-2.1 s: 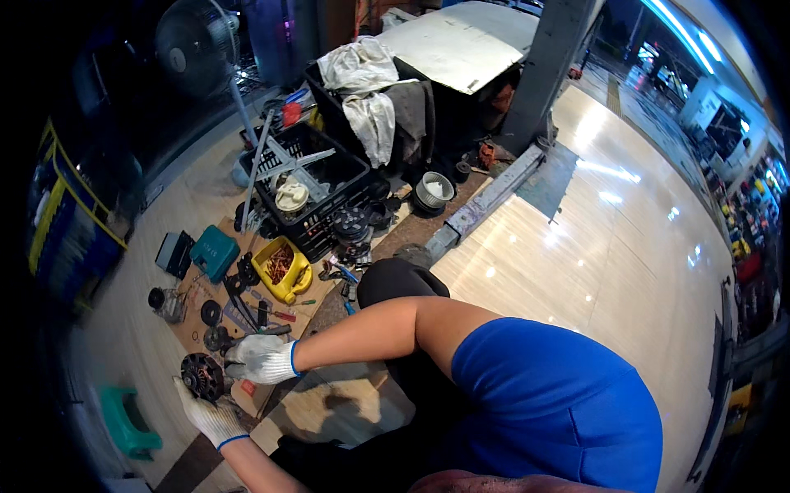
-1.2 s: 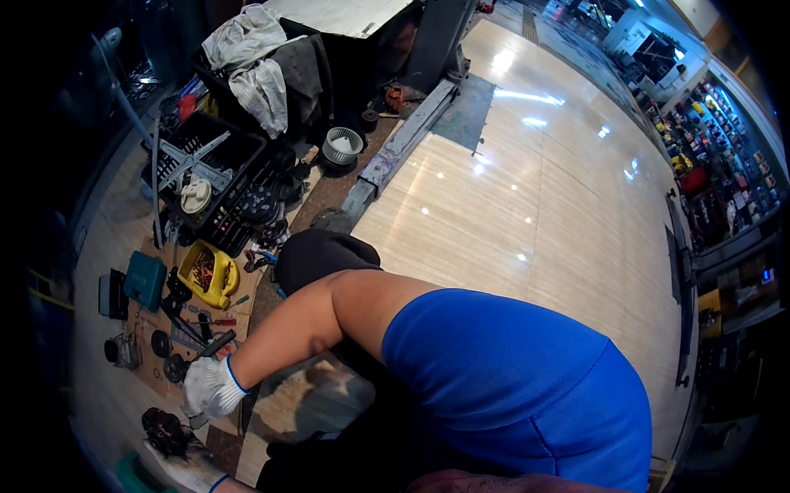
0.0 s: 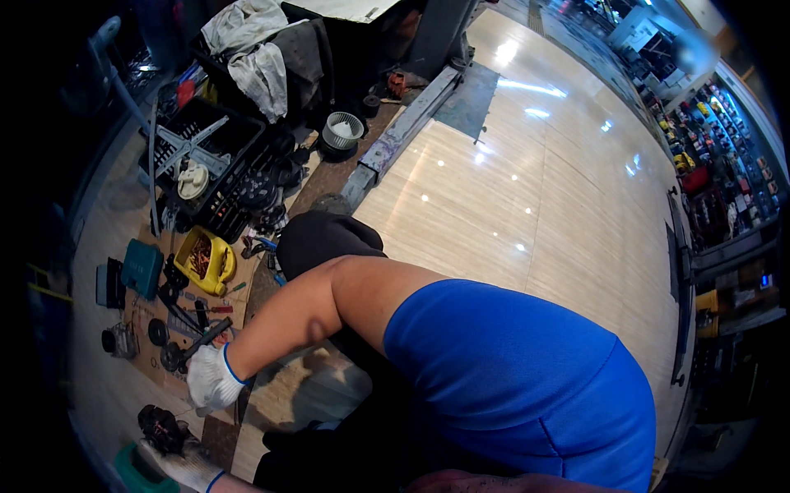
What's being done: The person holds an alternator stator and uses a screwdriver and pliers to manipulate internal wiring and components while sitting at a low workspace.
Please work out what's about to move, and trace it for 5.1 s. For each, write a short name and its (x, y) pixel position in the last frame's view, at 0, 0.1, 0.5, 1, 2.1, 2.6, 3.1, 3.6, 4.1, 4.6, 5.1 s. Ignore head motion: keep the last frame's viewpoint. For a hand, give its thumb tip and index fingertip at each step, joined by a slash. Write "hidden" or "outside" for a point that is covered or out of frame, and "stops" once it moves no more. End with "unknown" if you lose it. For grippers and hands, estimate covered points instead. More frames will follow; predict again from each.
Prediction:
dark slotted stator with copper windings: (160, 428) (164, 432) (161, 437) (161, 442) (162, 456) (168, 426) (171, 429) (173, 425) (173, 423) (179, 426) (158, 456)
thin copper wire strand: hidden hidden hidden (180, 407) (181, 402) (185, 409) (189, 417) (182, 411) (179, 409) (167, 380) (182, 411)
left hand: (142, 438)/(144, 417) (145, 440)/(147, 420) (142, 450)/(144, 425) (145, 458)/(141, 434) (149, 473)/(142, 447) (144, 445)/(146, 419) (147, 445)/(147, 427) (147, 439)/(149, 421) (146, 435)/(147, 419) (149, 430)/(158, 412) (145, 467)/(138, 445)
right hand: (207, 406)/(210, 396) (211, 410)/(212, 399) (211, 390)/(206, 387) (190, 387)/(191, 377) (205, 366)/(204, 351) (199, 415)/(173, 389) (201, 413)/(199, 407) (201, 407)/(192, 405) (191, 404)/(185, 397) (171, 362)/(167, 349) (209, 381)/(203, 375)

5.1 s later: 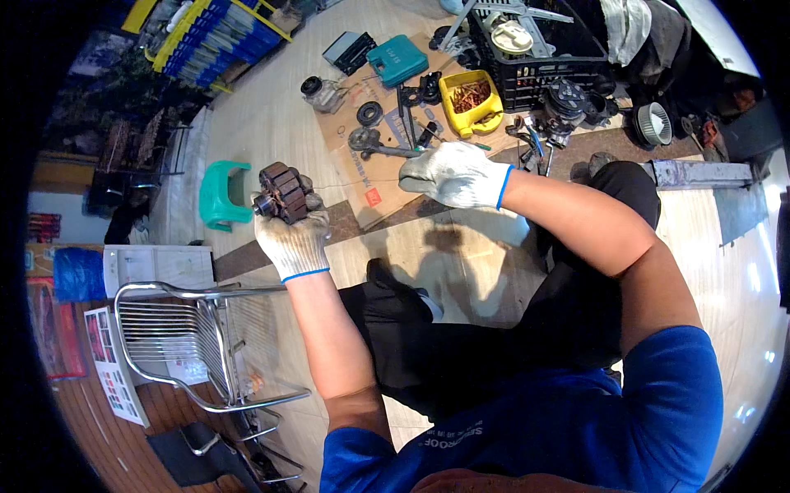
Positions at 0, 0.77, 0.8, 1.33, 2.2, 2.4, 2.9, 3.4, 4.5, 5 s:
dark slotted stator with copper windings: (283, 194) (331, 180) (328, 181) (286, 193) (243, 228) (246, 229) (244, 226) (287, 192) (325, 181) (331, 181)
left hand: (256, 190)/(272, 170) (287, 177)/(316, 160) (285, 179)/(315, 161) (255, 195)/(275, 172) (224, 226)/(235, 206) (227, 231)/(235, 209) (225, 227)/(231, 211) (260, 192)/(278, 172) (280, 176)/(304, 160) (283, 175)/(310, 159)
right hand: (415, 187)/(413, 178) (371, 185)/(375, 176) (370, 184)/(374, 177) (411, 181)/(404, 175) (451, 129)/(457, 123) (453, 124)/(459, 111) (499, 133)/(496, 108) (392, 183)/(385, 138) (365, 194)/(360, 173) (371, 201)/(364, 181)

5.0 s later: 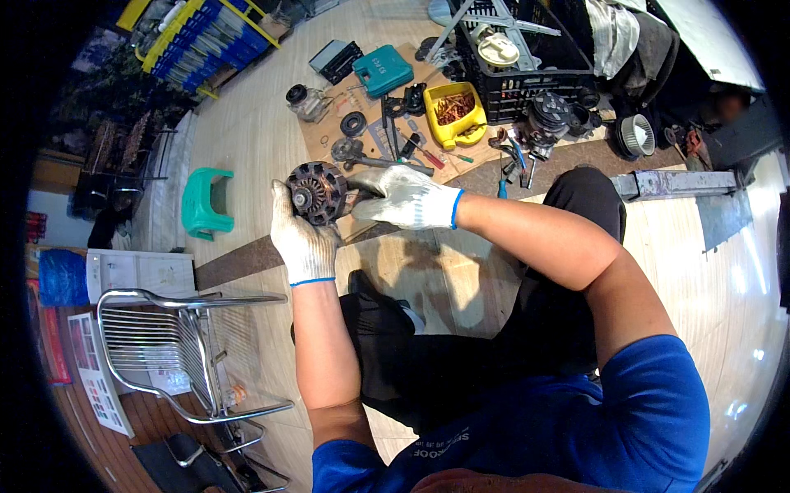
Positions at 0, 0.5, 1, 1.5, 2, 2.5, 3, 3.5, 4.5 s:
dark slotted stator with copper windings: (316, 192) (301, 199) (301, 203) (279, 214) (280, 193) (298, 197) (307, 198) (275, 209) (318, 193)
left hand: (268, 185)/(296, 169) (262, 189)/(279, 176) (261, 187)/(290, 175) (235, 210)/(255, 192) (241, 188)/(261, 174) (252, 192)/(279, 174) (269, 185)/(297, 175) (241, 210)/(263, 191) (279, 180)/(303, 169)
right hand: (356, 213)/(350, 192) (377, 210)/(369, 205) (386, 152)/(387, 142) (403, 239)/(391, 221) (429, 334)/(397, 304) (381, 198)/(370, 136) (395, 157)/(395, 147) (414, 190)/(425, 179) (367, 209)/(372, 198)

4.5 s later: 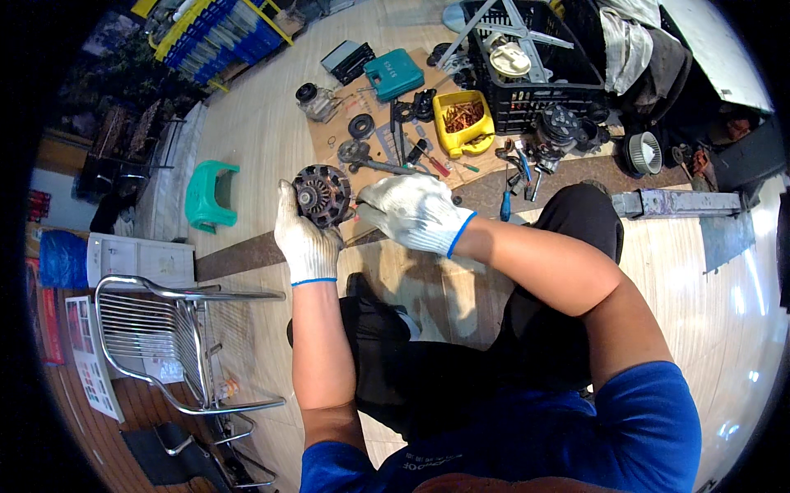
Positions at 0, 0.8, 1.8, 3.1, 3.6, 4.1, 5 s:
dark slotted stator with copper windings: (320, 196) (319, 204) (320, 193) (223, 228) (209, 239) (217, 248) (317, 179)
thin copper wire strand: (354, 202) (379, 179) (369, 193) hidden hidden hidden hidden
left hand: (282, 181)/(307, 171) (282, 180)/(311, 175) (278, 176)/(306, 165) (206, 228)/(212, 213) (199, 241)/(202, 228) (203, 253)/(211, 238) (272, 171)/(295, 155)
right hand: (368, 216)/(373, 205) (429, 169)/(427, 165) (392, 200)/(392, 160) (481, 144)/(491, 141) (505, 104)/(508, 92) (514, 133)/(517, 117) (356, 200)/(354, 170)

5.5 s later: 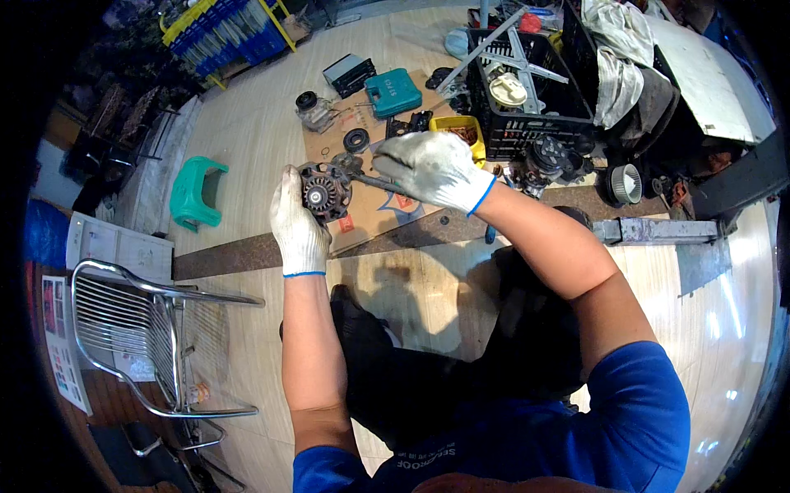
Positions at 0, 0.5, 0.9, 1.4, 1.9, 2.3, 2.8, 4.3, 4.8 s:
dark slotted stator with copper windings: (322, 192) (289, 194) (299, 192) (322, 184) (301, 194) (295, 195) (280, 196) (258, 205) (248, 207)
thin copper wire strand: hidden (357, 186) (355, 185) (352, 183) (343, 201) (350, 188) (349, 198) (361, 185) (366, 187)
left hand: (288, 169)/(306, 166) (251, 180)/(278, 170) (262, 185)/(289, 171) (278, 176)/(308, 162) (262, 185)/(290, 171) (256, 190)/(283, 176) (244, 192)/(268, 176) (228, 205)/(246, 186) (224, 206)/(239, 185)
right hand: (382, 166)/(388, 160) (399, 198)/(408, 191) (401, 202)/(394, 170) (356, 192)/(369, 184) (360, 212)/(376, 200) (377, 197)/(388, 188) (400, 206)/(404, 200) (464, 169)/(470, 165) (480, 166)/(480, 162)

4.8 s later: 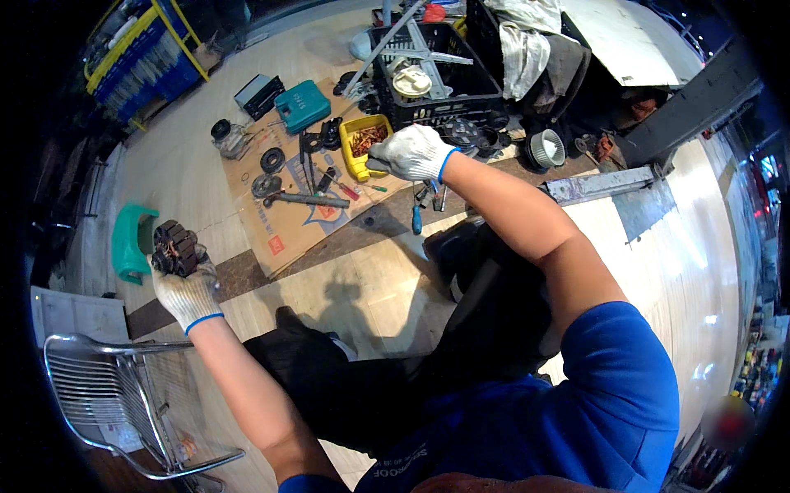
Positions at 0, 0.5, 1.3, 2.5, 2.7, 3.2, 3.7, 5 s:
dark slotted stator with copper windings: (174, 249) (181, 245) (204, 226) (216, 223) (219, 220) (214, 223) (222, 218) (208, 228)
thin copper wire strand: (278, 206) (251, 214) (251, 204) (254, 207) (255, 207) (254, 205) (256, 203) (261, 203)
left hand: (153, 252)/(162, 228) (153, 252)/(166, 228) (175, 232)/(191, 210) (181, 226)/(201, 207) (183, 223)/(203, 205) (180, 227)/(199, 208) (185, 221)/(207, 202) (179, 226)/(199, 211)
right hand: (385, 162)/(385, 158) (387, 184)/(393, 170) (286, 199)/(298, 188) (272, 207)/(286, 187) (270, 208)/(286, 192) (272, 204)/(284, 189) (268, 204)/(287, 192) (304, 203)/(299, 194)

